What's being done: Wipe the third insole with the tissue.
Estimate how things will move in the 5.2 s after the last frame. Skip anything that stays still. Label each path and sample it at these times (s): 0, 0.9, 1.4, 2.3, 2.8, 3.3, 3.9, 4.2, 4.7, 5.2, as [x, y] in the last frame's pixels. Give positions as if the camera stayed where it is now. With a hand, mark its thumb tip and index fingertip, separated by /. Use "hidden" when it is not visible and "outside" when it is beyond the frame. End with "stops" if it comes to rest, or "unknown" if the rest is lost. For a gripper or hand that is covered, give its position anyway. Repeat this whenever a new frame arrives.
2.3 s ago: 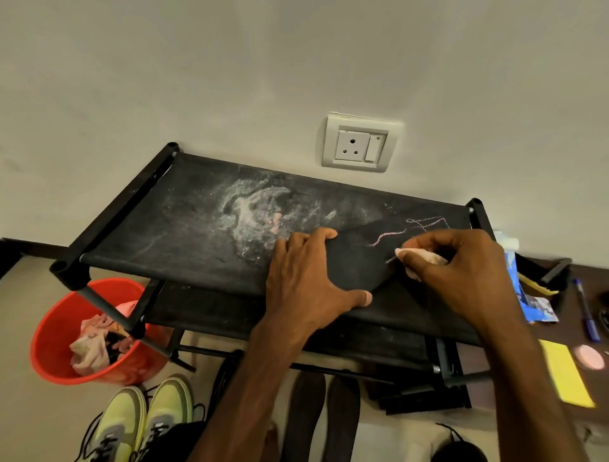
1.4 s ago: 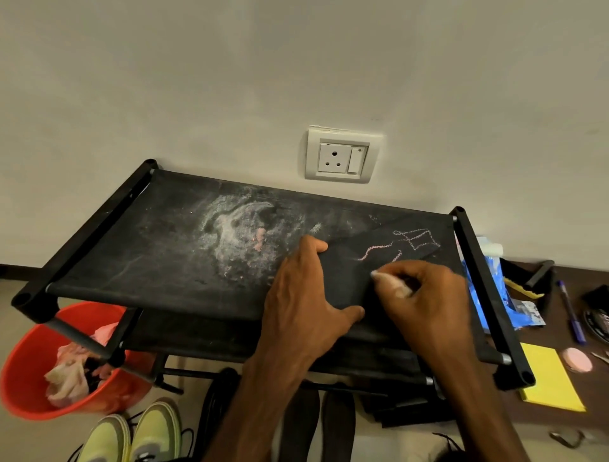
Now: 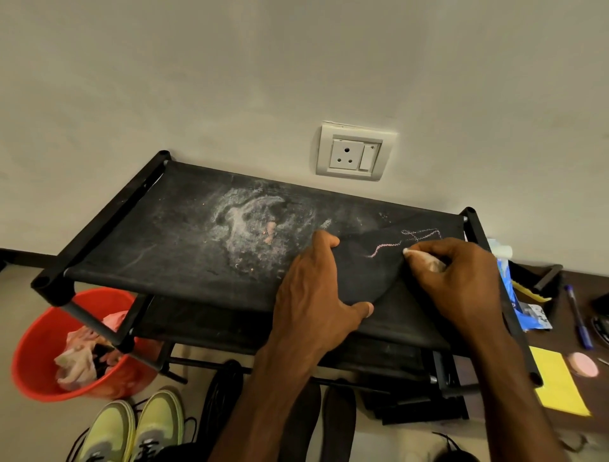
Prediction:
crumpled white tissue: [424, 259] [388, 267] [410, 247] [385, 257] [385, 259] [387, 256] [426, 242] [416, 250] [421, 250] [409, 246]
right hand: [409, 250]/[408, 249] [372, 267]/[370, 260] [393, 240]/[393, 239] [371, 257]/[368, 250] [373, 260]/[370, 256] [372, 255]/[369, 251] [415, 231]/[412, 228] [407, 242]/[402, 239] [407, 242]/[405, 241] [394, 240]/[392, 238]

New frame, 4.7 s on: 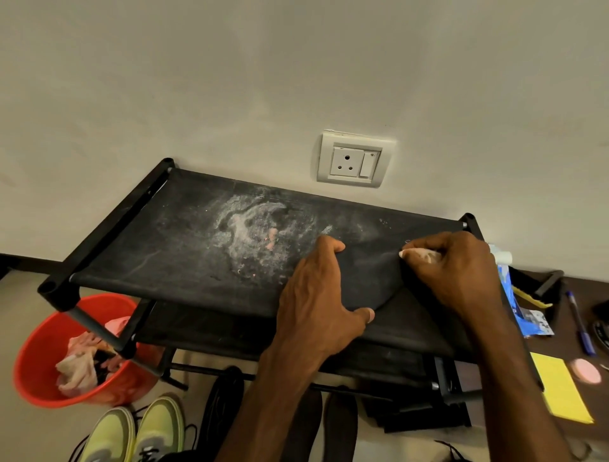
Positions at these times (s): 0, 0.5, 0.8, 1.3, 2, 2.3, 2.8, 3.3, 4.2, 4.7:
black insole with white edge: [368, 269] [369, 269] [365, 269] [368, 268] [368, 270] [360, 270] [357, 270] [355, 275] stops
crumpled white tissue: [422, 255] [410, 252] [391, 258] [408, 250] [403, 261] [427, 254] [418, 253] [438, 287] [434, 287] [449, 287]
left hand: [379, 312]/[346, 246] [379, 311]/[346, 246] [380, 311]/[345, 246] [380, 311]/[347, 248] [376, 312]/[345, 247] [362, 309]/[333, 242] [386, 295]/[352, 228] [390, 291]/[372, 230] [391, 289]/[384, 231] [390, 288]/[384, 231]
right hand: [407, 248]/[405, 246] [395, 246]/[392, 244] [376, 255]/[374, 254] [393, 245]/[394, 241] [393, 260]/[383, 258] [415, 246]/[408, 251] [402, 246]/[402, 245] [427, 279]/[424, 275] [425, 279]/[423, 271] [441, 280]/[437, 276]

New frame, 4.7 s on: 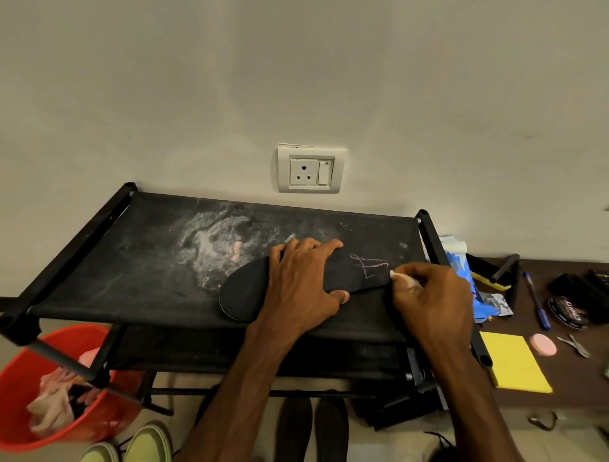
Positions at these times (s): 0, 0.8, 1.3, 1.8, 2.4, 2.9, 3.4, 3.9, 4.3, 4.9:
crumpled white tissue: [405, 280] [383, 279] [397, 273] [398, 283] [400, 271] [403, 249] [395, 276] [393, 264] [382, 260] [374, 251]
left hand: [350, 287]/[341, 234] [351, 286]/[339, 233] [351, 287]/[340, 233] [352, 287]/[343, 234] [351, 287]/[344, 234] [352, 292]/[351, 239] [353, 290]/[349, 236] [367, 288]/[341, 244] [368, 288]/[350, 246] [368, 290]/[349, 247]
right hand: [398, 274]/[394, 271] [374, 275]/[369, 269] [391, 267]/[385, 261] [387, 278]/[386, 281] [391, 265]/[387, 265] [394, 242]/[393, 237] [385, 274]/[380, 273] [383, 262]/[378, 257] [373, 257]/[367, 258] [367, 250]/[362, 246]

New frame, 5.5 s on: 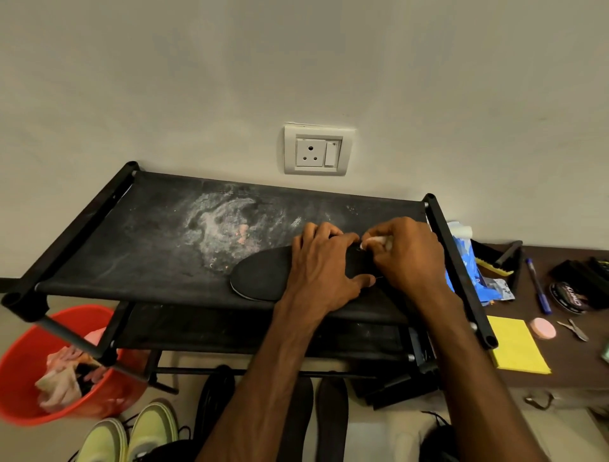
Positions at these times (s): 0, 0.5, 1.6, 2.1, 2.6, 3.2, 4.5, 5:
crumpled white tissue: [377, 243] [379, 256] [394, 236] [402, 260] [380, 242] [364, 243] [373, 255] [364, 240]
left hand: [377, 274]/[358, 231] [376, 275]/[353, 233] [369, 277]/[354, 232] [369, 275]/[352, 230] [368, 277]/[351, 232] [367, 278]/[345, 227] [353, 277]/[329, 225] [324, 292]/[297, 238]
right hand: [371, 242]/[363, 239] [369, 263]/[365, 262] [404, 239]/[384, 233] [401, 266]/[389, 261] [381, 249]/[365, 245] [366, 250]/[351, 240] [371, 255]/[365, 247] [368, 244]/[359, 234]

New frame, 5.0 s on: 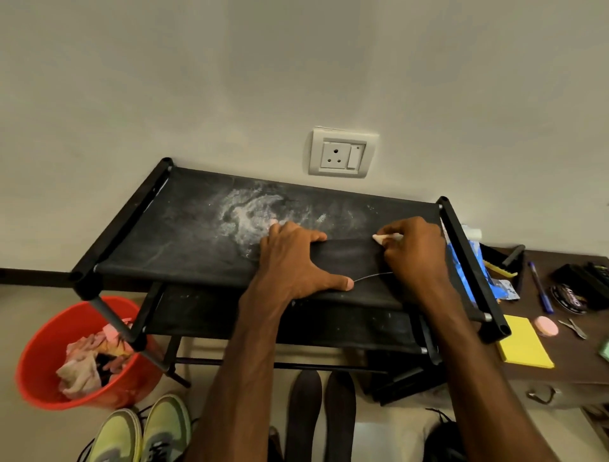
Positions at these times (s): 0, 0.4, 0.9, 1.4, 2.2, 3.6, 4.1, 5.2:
crumpled white tissue: [386, 238] [357, 244] [328, 251] [352, 259] [374, 254] [303, 251] [301, 256] [337, 279]
left hand: [355, 284]/[326, 234] [355, 283]/[323, 232] [338, 278]/[319, 229] [355, 283]/[321, 233] [336, 283]/[302, 234] [321, 282]/[289, 231] [325, 282]/[288, 227] [304, 279]/[298, 244]
right hand: [390, 242]/[381, 232] [369, 249]/[350, 244] [333, 260]/[308, 249] [355, 262]/[339, 257] [366, 253]/[363, 244] [304, 255]/[289, 249] [302, 265]/[285, 255] [346, 271]/[325, 278]

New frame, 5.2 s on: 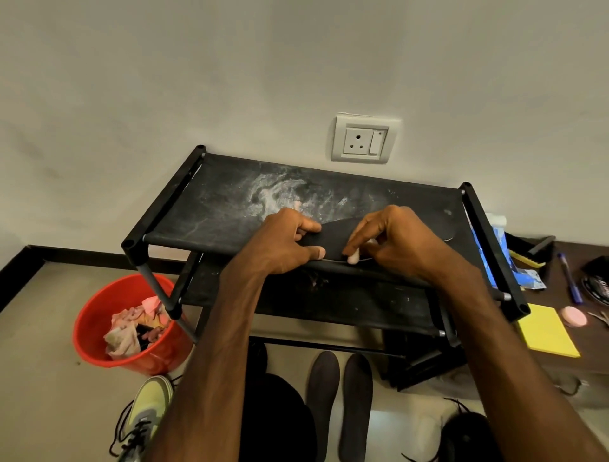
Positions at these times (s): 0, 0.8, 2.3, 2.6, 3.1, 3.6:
black insole with white edge: [362, 235] [367, 238] [419, 218] [435, 214] [457, 306] outside
crumpled white tissue: [356, 254] [358, 236] [443, 243] [469, 270] [500, 398] outside
left hand: [324, 254]/[320, 223] [329, 255]/[321, 227] [379, 221]/[371, 196] [415, 188]/[401, 160] [426, 377]/[435, 342] outside
right hand: [365, 247]/[344, 252] [372, 230]/[349, 231] [434, 243]/[434, 230] [458, 270]/[459, 255] [491, 391]/[496, 370] [458, 460]/outside

